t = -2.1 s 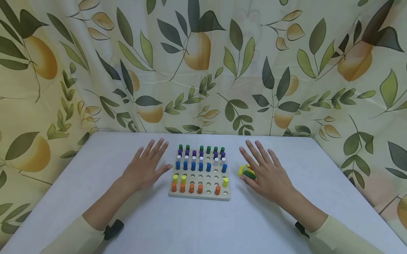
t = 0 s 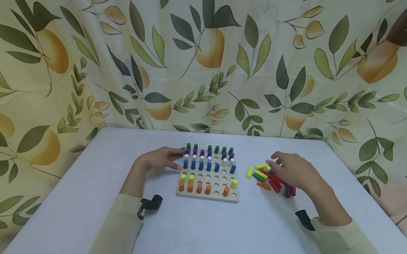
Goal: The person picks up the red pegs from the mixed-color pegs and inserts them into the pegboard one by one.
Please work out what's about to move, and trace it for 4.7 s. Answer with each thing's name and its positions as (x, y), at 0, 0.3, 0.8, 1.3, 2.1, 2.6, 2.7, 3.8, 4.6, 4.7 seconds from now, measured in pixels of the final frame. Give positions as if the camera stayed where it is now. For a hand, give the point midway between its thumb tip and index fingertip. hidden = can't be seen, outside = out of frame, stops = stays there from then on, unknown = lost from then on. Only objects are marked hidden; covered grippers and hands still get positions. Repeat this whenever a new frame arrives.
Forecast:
red peg: (293, 190) (293, 190) (293, 190) (293, 190) (293, 190) (293, 190) (294, 190) (299, 179) (282, 162) (279, 160)
right hand: (276, 164) (279, 163) (283, 161) (288, 165) (303, 175) (303, 186) (301, 186) (301, 176) (286, 162) (283, 160)

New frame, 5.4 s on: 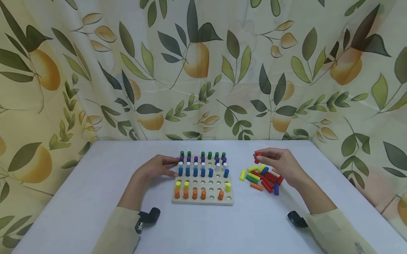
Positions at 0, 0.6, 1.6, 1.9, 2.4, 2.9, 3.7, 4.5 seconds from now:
red peg: (258, 157) (251, 159) (236, 156) (228, 157) (221, 158) (210, 162) (190, 168) (181, 171)
right hand: (263, 155) (257, 157) (242, 153) (235, 154) (227, 155) (217, 160) (196, 165) (188, 170)

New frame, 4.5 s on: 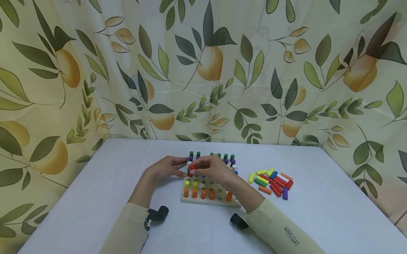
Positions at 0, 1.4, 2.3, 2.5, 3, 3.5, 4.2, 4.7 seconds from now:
right hand: (198, 170) (195, 176) (194, 175) (194, 176) (195, 173) (199, 168) (206, 161) (215, 158)

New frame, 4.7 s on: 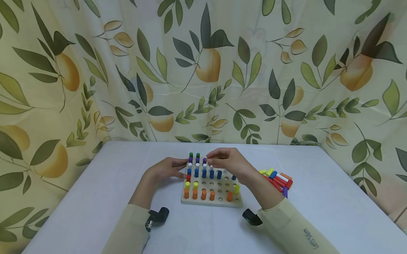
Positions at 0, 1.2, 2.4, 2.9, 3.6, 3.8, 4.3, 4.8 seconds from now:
right hand: (214, 159) (231, 156) (249, 160) (256, 162) (265, 167) (267, 168) (275, 172) (286, 173)

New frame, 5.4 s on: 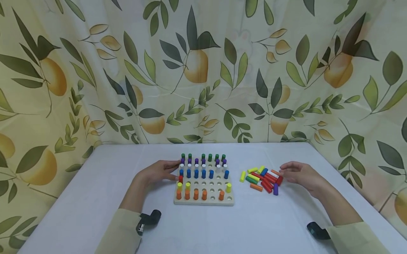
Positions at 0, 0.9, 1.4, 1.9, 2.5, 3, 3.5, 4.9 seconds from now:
red peg: (279, 181) (279, 181) (282, 183) (280, 182) (279, 177) (278, 176) (278, 176) (267, 167)
right hand: (286, 170) (288, 177) (287, 182) (285, 184) (284, 179) (283, 178) (283, 176) (271, 166)

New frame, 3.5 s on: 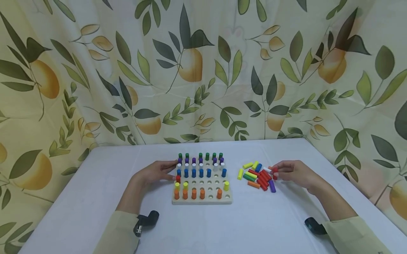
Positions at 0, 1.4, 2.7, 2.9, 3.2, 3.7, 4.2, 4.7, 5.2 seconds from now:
red peg: (275, 173) (264, 164) (250, 159) (247, 160) (244, 159) (238, 157) (234, 157) (228, 158) (223, 157)
right hand: (280, 173) (268, 163) (256, 157) (253, 158) (249, 157) (243, 156) (240, 155) (234, 156) (229, 156)

